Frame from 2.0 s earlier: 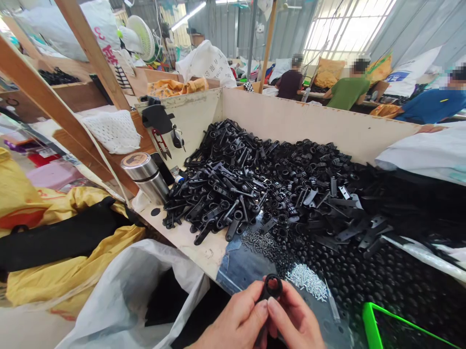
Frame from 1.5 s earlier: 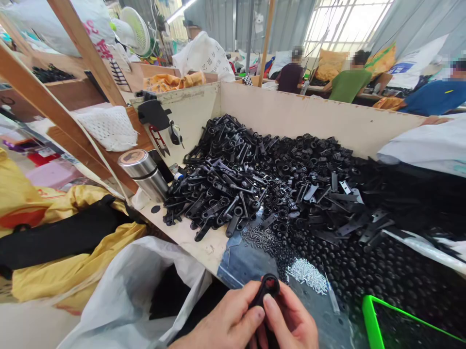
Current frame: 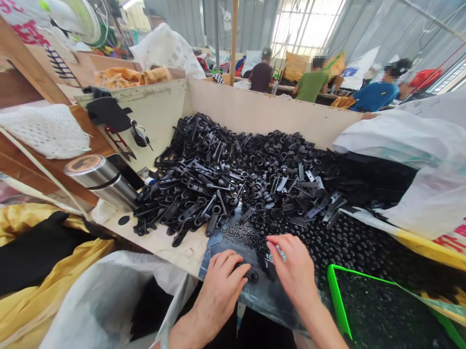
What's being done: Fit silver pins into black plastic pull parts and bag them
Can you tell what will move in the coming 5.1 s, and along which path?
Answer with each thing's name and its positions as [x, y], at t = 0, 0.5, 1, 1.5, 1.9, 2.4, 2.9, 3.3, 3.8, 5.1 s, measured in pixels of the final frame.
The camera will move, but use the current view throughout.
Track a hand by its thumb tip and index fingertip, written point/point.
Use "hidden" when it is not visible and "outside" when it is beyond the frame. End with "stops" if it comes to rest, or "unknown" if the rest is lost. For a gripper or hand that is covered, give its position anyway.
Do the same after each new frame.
black plastic pull part with ring end: [250, 276] [248, 274] [248, 277] [251, 278] [251, 278] [255, 282] [253, 282] [251, 281] [261, 280] [251, 288]
left hand: [240, 277]/[252, 268] [243, 278]/[251, 272] [248, 277]/[251, 274] [247, 278]/[255, 274] [247, 278]/[254, 277] [254, 280]/[258, 278] [253, 280]/[256, 278] [254, 280]/[255, 277] [254, 282]/[262, 281] [257, 284]/[262, 283]
right hand: [264, 247]/[262, 244] [262, 270]/[257, 262] [254, 280]/[250, 278] [275, 268]/[274, 270] [261, 271]/[256, 268] [270, 289]/[270, 274] [259, 281]/[253, 281] [256, 278]/[258, 280] [269, 280]/[263, 275] [264, 284]/[265, 290]

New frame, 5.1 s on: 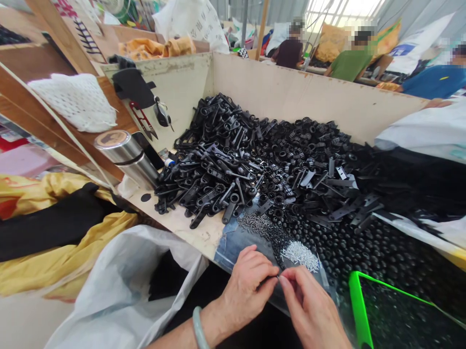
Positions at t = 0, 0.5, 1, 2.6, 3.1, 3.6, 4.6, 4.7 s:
black plastic pull part with ring end: [268, 280] [266, 285] [265, 283] [272, 277] [162, 271] hidden hidden hidden
left hand: [275, 278]/[280, 278] [275, 277]/[281, 280] [275, 279]/[281, 282] [277, 280]/[279, 279] [172, 284]/[179, 271] [240, 246]/[247, 245] [248, 276]/[246, 280] [248, 278]/[247, 279]

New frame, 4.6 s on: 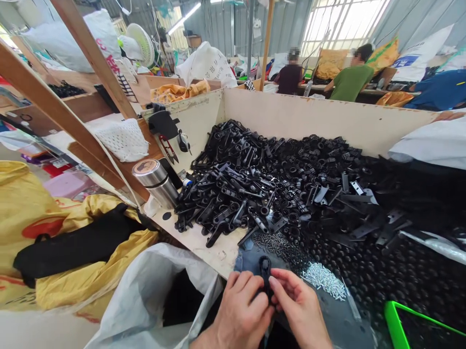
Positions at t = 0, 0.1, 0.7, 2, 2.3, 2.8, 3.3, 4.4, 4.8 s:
black plastic pull part with ring end: [265, 275] [262, 276] [262, 272] [263, 268] stops
left hand: [267, 299]/[265, 303] [267, 302]/[266, 303] [266, 304]/[267, 297] [299, 319]/[295, 335] [289, 305]/[283, 315] [282, 284]/[282, 296] [285, 286]/[283, 304] [295, 292]/[293, 305] unknown
right hand: [269, 278]/[267, 273] [266, 278]/[264, 278] [272, 250]/[267, 252] [311, 325]/[306, 326] [317, 301]/[312, 303] [313, 307]/[310, 306] [289, 306]/[289, 299] [298, 313]/[296, 308] unknown

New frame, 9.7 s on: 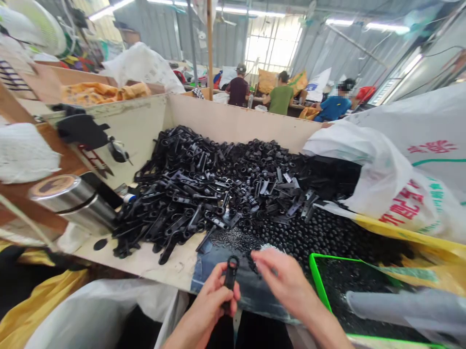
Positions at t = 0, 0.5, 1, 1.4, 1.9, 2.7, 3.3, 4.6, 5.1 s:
black plastic pull part with ring end: [230, 278] [228, 275] [232, 274] [235, 280] [234, 278] [239, 302] [227, 280] [238, 274] [237, 276]
black plastic pull cover half: hidden hidden [244, 284] [237, 283] [235, 280] [239, 302] [227, 280] [238, 274] [237, 276]
left hand: [234, 289]/[235, 270] [240, 263]/[237, 267] [230, 266]/[240, 264] [237, 271]/[242, 268] [238, 272]/[244, 269] [238, 321]/[247, 293] [226, 276]/[232, 258] [229, 276]/[239, 278] [238, 280]/[242, 273]
right hand: [260, 258]/[250, 258] [280, 218]/[278, 215] [260, 297]/[247, 287] [254, 297]/[240, 288] [252, 299]/[234, 291] [235, 301]/[227, 292] [225, 303]/[223, 282] [292, 246]/[289, 241] [250, 280]/[246, 272]

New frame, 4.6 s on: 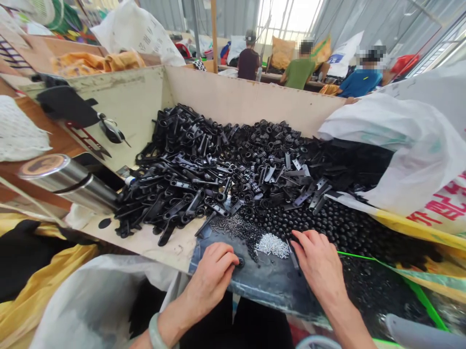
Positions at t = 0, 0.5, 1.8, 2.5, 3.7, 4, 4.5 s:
left hand: [228, 264]/[238, 267] [238, 267]/[242, 261] [237, 263]/[247, 257] [239, 265]/[246, 261] [231, 268]/[241, 251] [236, 269]/[244, 264] [240, 266]/[243, 267]
right hand: [299, 239]/[296, 233] [250, 271]/[247, 262] [291, 257]/[290, 259] [267, 271]/[263, 268] [244, 266]/[237, 265] [248, 268]/[244, 247] [260, 244]/[258, 247]

